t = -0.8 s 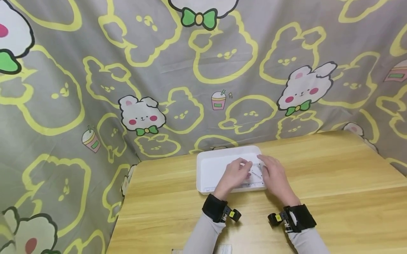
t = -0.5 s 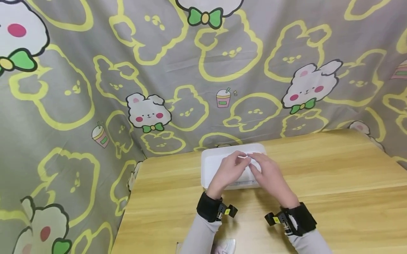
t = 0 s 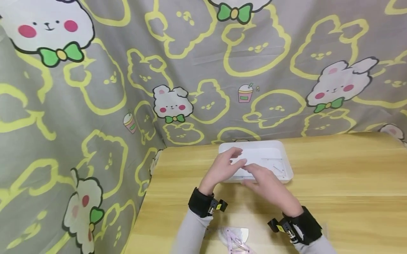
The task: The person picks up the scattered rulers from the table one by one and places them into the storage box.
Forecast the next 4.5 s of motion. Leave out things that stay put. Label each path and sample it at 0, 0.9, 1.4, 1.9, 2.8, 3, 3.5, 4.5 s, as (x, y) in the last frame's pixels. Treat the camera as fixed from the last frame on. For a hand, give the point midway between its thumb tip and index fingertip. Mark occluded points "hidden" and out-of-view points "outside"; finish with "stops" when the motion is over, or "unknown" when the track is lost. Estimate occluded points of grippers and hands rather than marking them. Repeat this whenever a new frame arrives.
small pink triangle ruler: (238, 244) (238, 244) outside outside (259, 205) (259, 194) (253, 175) (236, 152)
left hand: (248, 156) (232, 228) outside outside (266, 205) (266, 192) (254, 172) (238, 150)
right hand: (245, 175) (247, 230) outside outside (272, 200) (271, 188) (262, 171) (246, 148)

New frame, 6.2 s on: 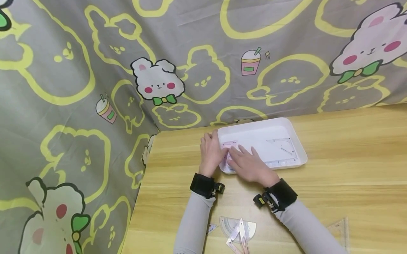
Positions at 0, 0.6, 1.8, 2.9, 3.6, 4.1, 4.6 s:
pink set square: (238, 236) (238, 236) (238, 236) (247, 241) (263, 200) (270, 165) (270, 153)
left hand: (227, 140) (229, 141) (243, 220) (250, 244) (266, 205) (274, 172) (271, 152)
right hand: (233, 154) (238, 145) (244, 220) (252, 237) (278, 214) (290, 175) (285, 154)

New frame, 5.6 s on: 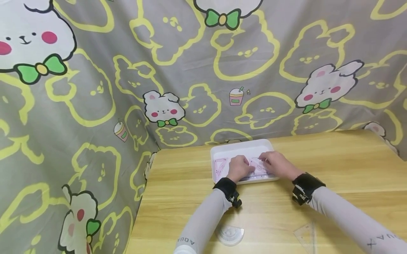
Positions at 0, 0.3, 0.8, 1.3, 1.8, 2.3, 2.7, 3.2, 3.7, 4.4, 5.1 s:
small clear bluish triangle ruler: (189, 250) (189, 250) (189, 250) (189, 250) (189, 250) (189, 250) (185, 250) (188, 242) (200, 219) (228, 179) (245, 167)
left hand: (256, 168) (256, 164) (256, 161) (253, 171) (233, 199) (211, 223) (203, 234) (201, 231) (211, 205) (232, 172) (249, 160)
right hand: (266, 162) (271, 161) (278, 162) (264, 182) (238, 208) (221, 220) (210, 228) (206, 232) (218, 212) (245, 178) (256, 172)

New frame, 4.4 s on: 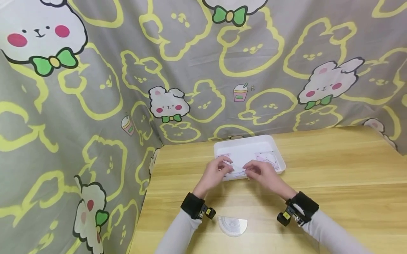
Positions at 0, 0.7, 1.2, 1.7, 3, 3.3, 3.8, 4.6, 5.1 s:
small clear bluish triangle ruler: (236, 169) (250, 160) (251, 158) (254, 158) (256, 160) (254, 160) stops
clear set square: (311, 228) (311, 228) (311, 228) (311, 228) (311, 228) (311, 228) (311, 228) (318, 232) (316, 232)
left hand: (236, 166) (252, 155) (249, 153) (251, 155) (254, 151) (267, 159) (311, 211) (319, 232) (320, 232)
right hand: (249, 172) (260, 166) (262, 161) (264, 161) (267, 158) (283, 164) (307, 201) (314, 228) (316, 227)

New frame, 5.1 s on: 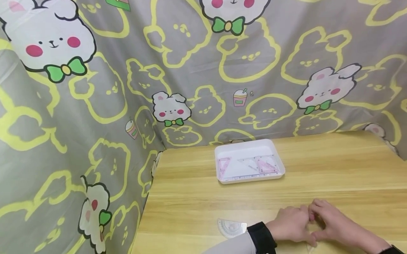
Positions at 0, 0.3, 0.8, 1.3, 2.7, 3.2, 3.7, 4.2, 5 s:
clear set square: (312, 234) (306, 232) (296, 204) (276, 181) (241, 165) (242, 165) (244, 165) stops
left hand: (318, 235) (311, 226) (297, 193) (278, 181) (239, 162) (241, 168) (242, 166) (241, 167) (272, 206)
right hand: (314, 230) (311, 220) (304, 187) (287, 177) (250, 162) (252, 162) (254, 162) (257, 161) (280, 197)

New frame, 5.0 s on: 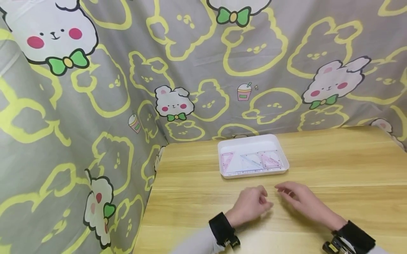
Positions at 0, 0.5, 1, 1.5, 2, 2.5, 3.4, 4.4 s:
clear long triangle ruler: hidden hidden hidden hidden (301, 250) (286, 228) (254, 180) (239, 158)
left hand: (275, 201) (306, 250) (311, 252) outside outside (290, 228) (252, 175) (233, 155)
right hand: (283, 192) (303, 238) outside outside (309, 253) (298, 234) (267, 187) (250, 165)

